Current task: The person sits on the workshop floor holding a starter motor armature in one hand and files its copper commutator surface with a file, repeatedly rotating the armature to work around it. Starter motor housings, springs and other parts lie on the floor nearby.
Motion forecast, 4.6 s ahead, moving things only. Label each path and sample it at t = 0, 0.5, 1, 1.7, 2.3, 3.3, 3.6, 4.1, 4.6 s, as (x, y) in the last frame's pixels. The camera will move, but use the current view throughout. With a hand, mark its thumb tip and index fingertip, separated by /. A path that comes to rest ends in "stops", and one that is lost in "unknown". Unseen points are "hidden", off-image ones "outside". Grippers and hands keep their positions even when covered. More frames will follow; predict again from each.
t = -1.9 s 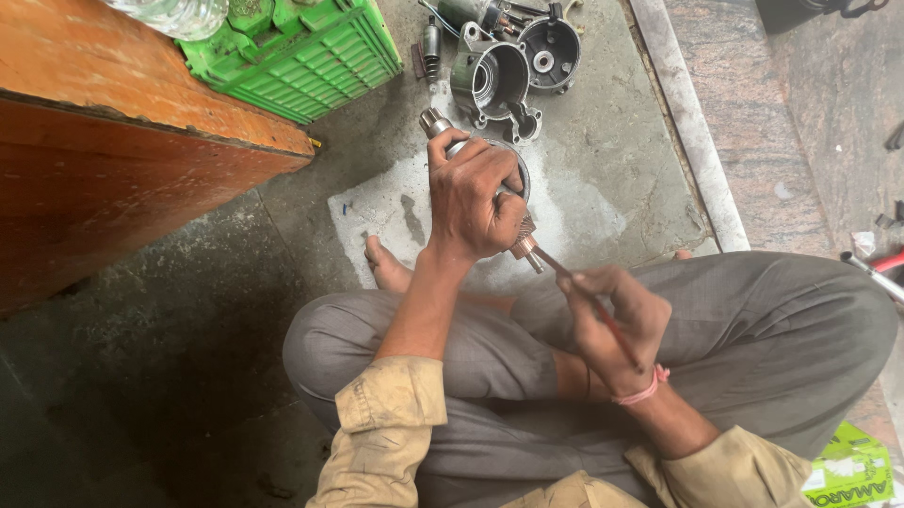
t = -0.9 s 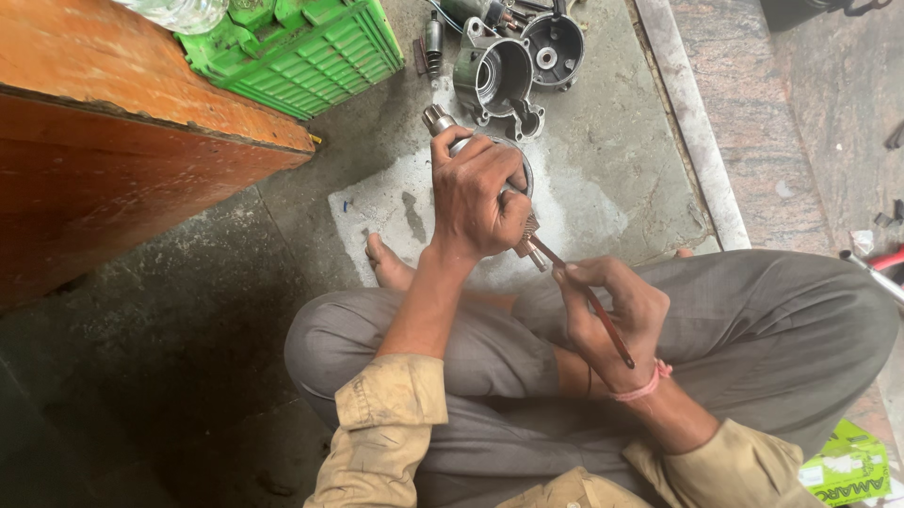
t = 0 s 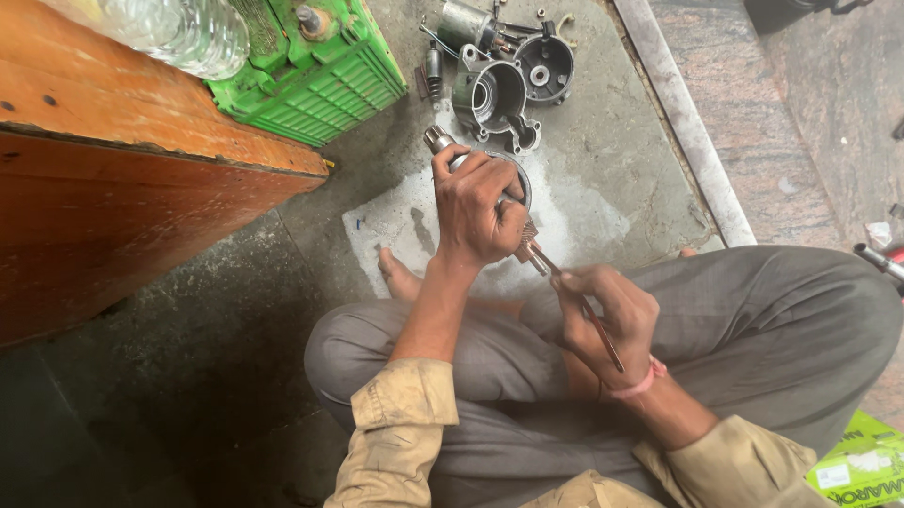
thin red file blade: (581, 302) (583, 307) (585, 289) (586, 290) (575, 293) (569, 265) (582, 259) (571, 248) (571, 253)
right hand: (562, 283)/(572, 282) (558, 284)/(572, 288) (558, 272)/(569, 275) (558, 272)/(572, 273) (554, 273)/(568, 276) (554, 257)/(566, 262) (556, 249)/(563, 249) (552, 244)/(559, 240) (546, 242)/(558, 244)

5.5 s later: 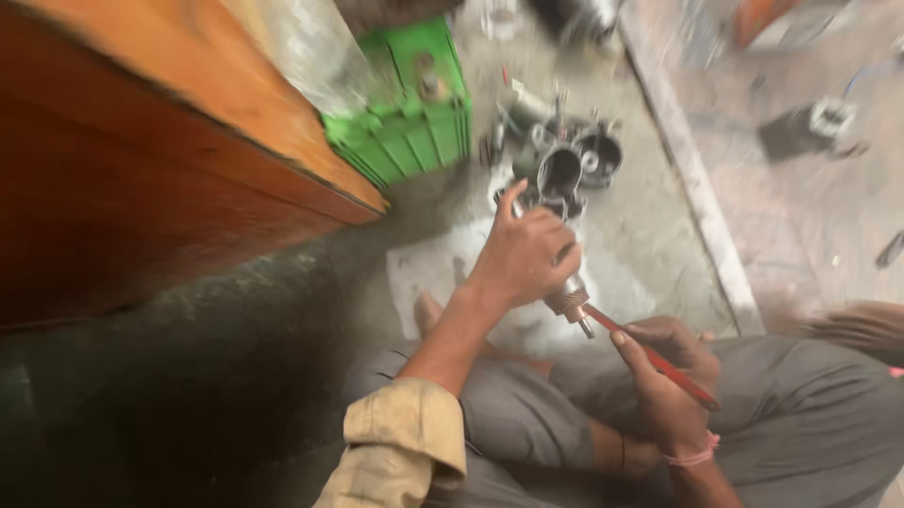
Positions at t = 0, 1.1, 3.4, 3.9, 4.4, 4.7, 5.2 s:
thin red file blade: (651, 356) (628, 387) hidden hidden hidden (634, 371) (624, 373)
right hand: (615, 338)/(626, 335) (609, 365)/(624, 368) (386, 303)/(396, 290) (375, 311)/(392, 294) (538, 296)/(550, 292) (600, 346)/(615, 344) (595, 349)/(610, 351)

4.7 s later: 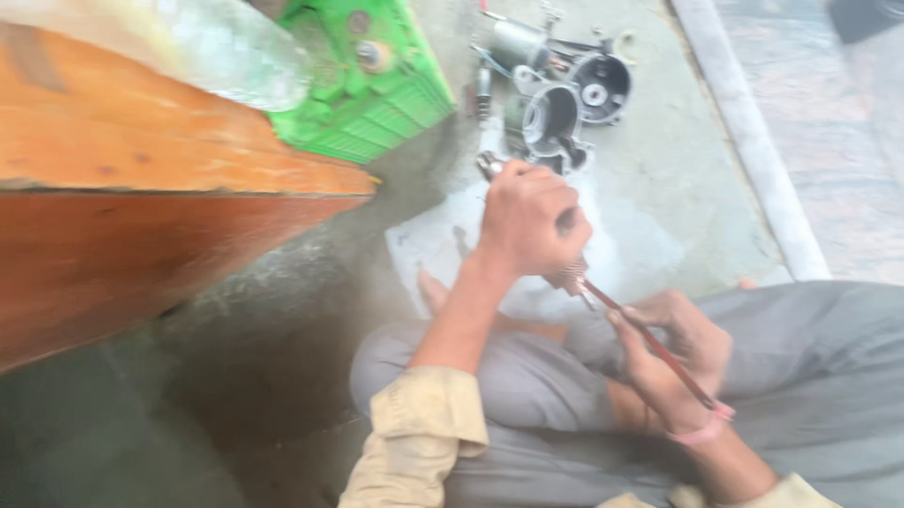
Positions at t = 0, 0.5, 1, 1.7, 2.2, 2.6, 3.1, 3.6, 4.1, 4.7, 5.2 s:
thin red file blade: (651, 341) (639, 345) (610, 330) (678, 345) (680, 348) (669, 353) (651, 352) (651, 358) (632, 351) (631, 351) (641, 341)
left hand: (578, 220)/(561, 221) (574, 218)/(557, 225) (577, 219)/(556, 228) (582, 229)/(562, 225) (580, 236)/(570, 226) (574, 245)/(572, 226) (571, 242)/(567, 230) (572, 242)/(561, 233) (573, 244)/(559, 235) (572, 239)/(558, 232) (567, 236)/(555, 230)
right hand: (613, 316)/(629, 314) (607, 320)/(623, 322) (609, 332)/(614, 328) (634, 325)/(653, 323) (635, 323)/(654, 325) (630, 325)/(646, 325) (618, 322)/(635, 331) (620, 327)/(634, 333) (609, 321)/(624, 333) (607, 319)/(622, 333) (609, 315)/(628, 322)

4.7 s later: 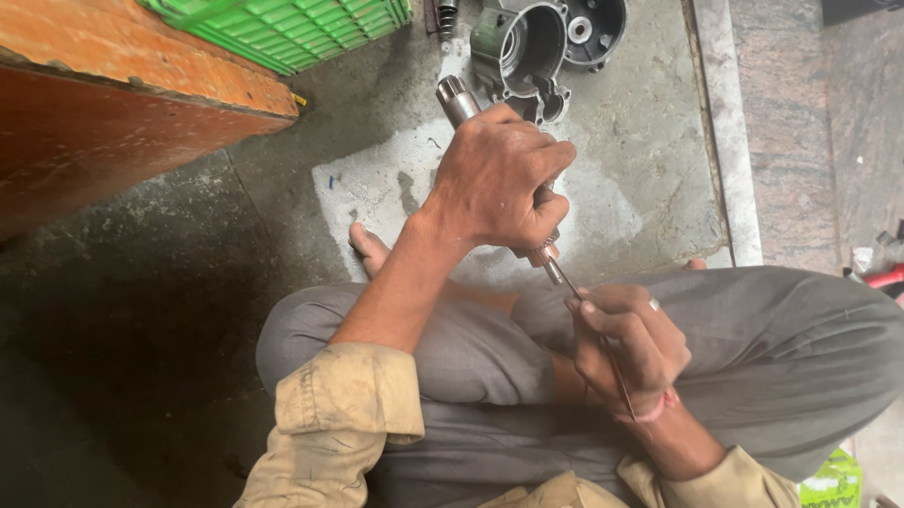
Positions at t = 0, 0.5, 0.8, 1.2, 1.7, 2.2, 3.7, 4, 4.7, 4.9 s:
thin red file blade: (599, 330) (604, 317) (604, 329) (598, 335) (584, 336) (632, 321) (584, 315) (585, 311) (567, 293) (572, 303)
left hand: (548, 196)/(533, 186) (543, 192)/(530, 184) (544, 192)/(531, 184) (543, 193)/(530, 185) (546, 192)/(530, 184) (546, 195)/(535, 185) (551, 179)/(534, 173) (541, 179)/(525, 173) stops
right hand: (575, 292)/(593, 310) (573, 287)/(593, 296) (577, 296)/(592, 304) (573, 296)/(591, 313) (566, 292)/(578, 309) (592, 293)/(608, 293) (555, 285)/(578, 296) (552, 280)/(574, 287) (542, 274)/(565, 284) (540, 275)/(562, 285)

